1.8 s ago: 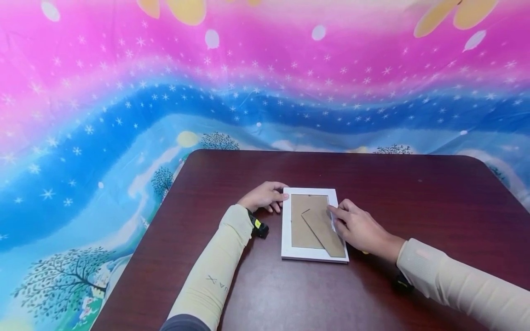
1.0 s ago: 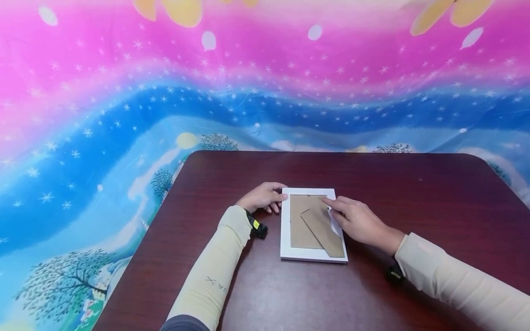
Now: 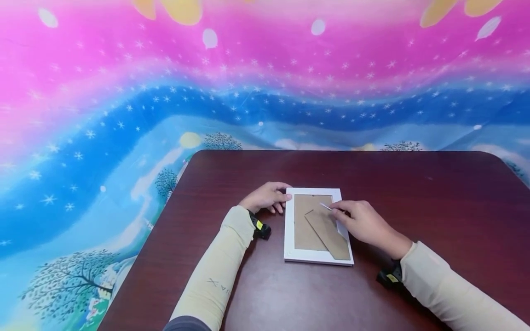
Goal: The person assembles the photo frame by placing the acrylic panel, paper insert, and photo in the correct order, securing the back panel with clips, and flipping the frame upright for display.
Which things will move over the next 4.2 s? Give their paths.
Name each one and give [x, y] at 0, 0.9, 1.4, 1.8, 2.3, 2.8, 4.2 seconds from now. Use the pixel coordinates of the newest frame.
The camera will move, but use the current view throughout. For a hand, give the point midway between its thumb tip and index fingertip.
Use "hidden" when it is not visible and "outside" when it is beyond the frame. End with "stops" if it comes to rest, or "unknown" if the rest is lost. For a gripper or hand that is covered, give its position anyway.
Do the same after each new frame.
yellow and black screwdriver: [340, 213] [339, 227] [338, 240] [341, 249] [342, 248] [342, 248] [339, 242]
right hand: [332, 211] [331, 228] [330, 244] [334, 254] [335, 254] [336, 254] [337, 247]

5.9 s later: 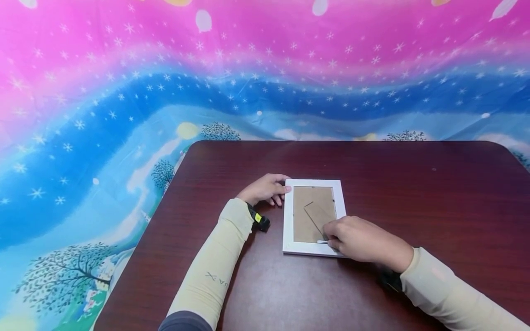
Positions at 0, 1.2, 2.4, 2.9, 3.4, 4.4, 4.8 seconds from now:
yellow and black screwdriver: [336, 239] [337, 238] [339, 244] [340, 249] [336, 245] [324, 229] [319, 220]
right hand: [335, 244] [336, 244] [336, 249] [336, 256] [332, 250] [319, 236] [314, 225]

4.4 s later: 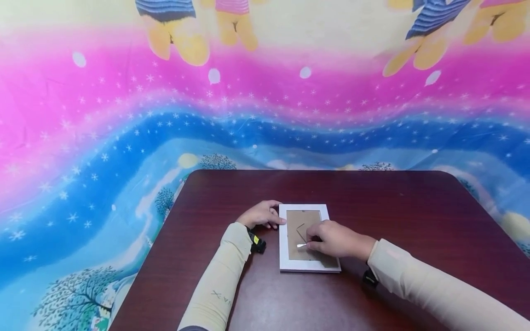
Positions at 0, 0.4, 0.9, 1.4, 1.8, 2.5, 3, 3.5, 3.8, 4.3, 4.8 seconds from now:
yellow and black screwdriver: [316, 242] [311, 235] [305, 229] [308, 228] [307, 229] stops
right hand: [312, 248] [306, 239] [296, 234] [295, 232] [294, 233] [294, 235] stops

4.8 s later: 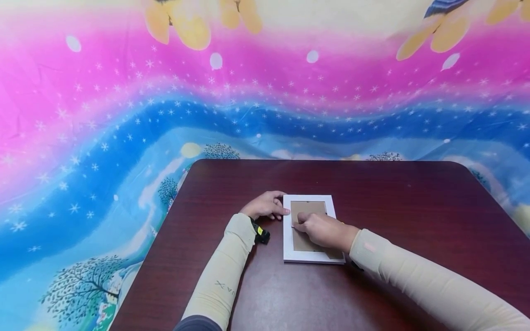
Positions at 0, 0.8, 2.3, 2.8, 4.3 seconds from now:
yellow and black screwdriver: [314, 225] [309, 224] [333, 217] [347, 212] [378, 197]
right hand: [298, 230] [300, 227] [327, 213] [341, 208] [376, 195]

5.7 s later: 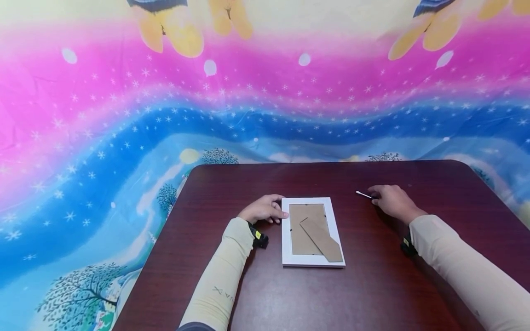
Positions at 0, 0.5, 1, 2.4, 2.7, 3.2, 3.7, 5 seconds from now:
left hand: [290, 207] [290, 207] [290, 207] [291, 209] [291, 209] [289, 207] [282, 209] [295, 218]
right hand: [374, 195] [375, 194] [379, 193] [376, 203] [373, 207] [364, 217] [352, 227] [337, 234]

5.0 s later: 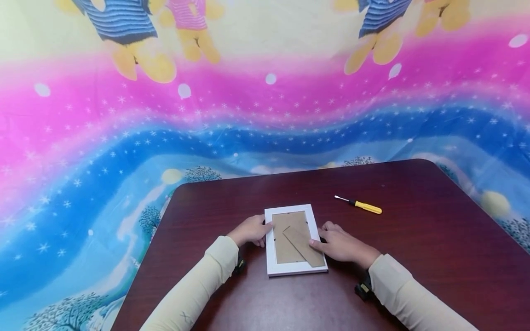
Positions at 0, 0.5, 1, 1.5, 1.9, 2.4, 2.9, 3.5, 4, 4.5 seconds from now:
white photo frame with brown cardboard back: [293, 238] [291, 234] [292, 231] [289, 228] [288, 228] [288, 227] [286, 224] [286, 221] [286, 215] [288, 210]
left hand: [276, 226] [272, 216] [268, 211] [264, 208] [264, 206] [264, 204] [261, 201] [262, 194] [264, 187] [267, 186]
right hand: [316, 237] [315, 235] [315, 231] [311, 228] [312, 227] [312, 233] [309, 235] [305, 235] [304, 232] [304, 227]

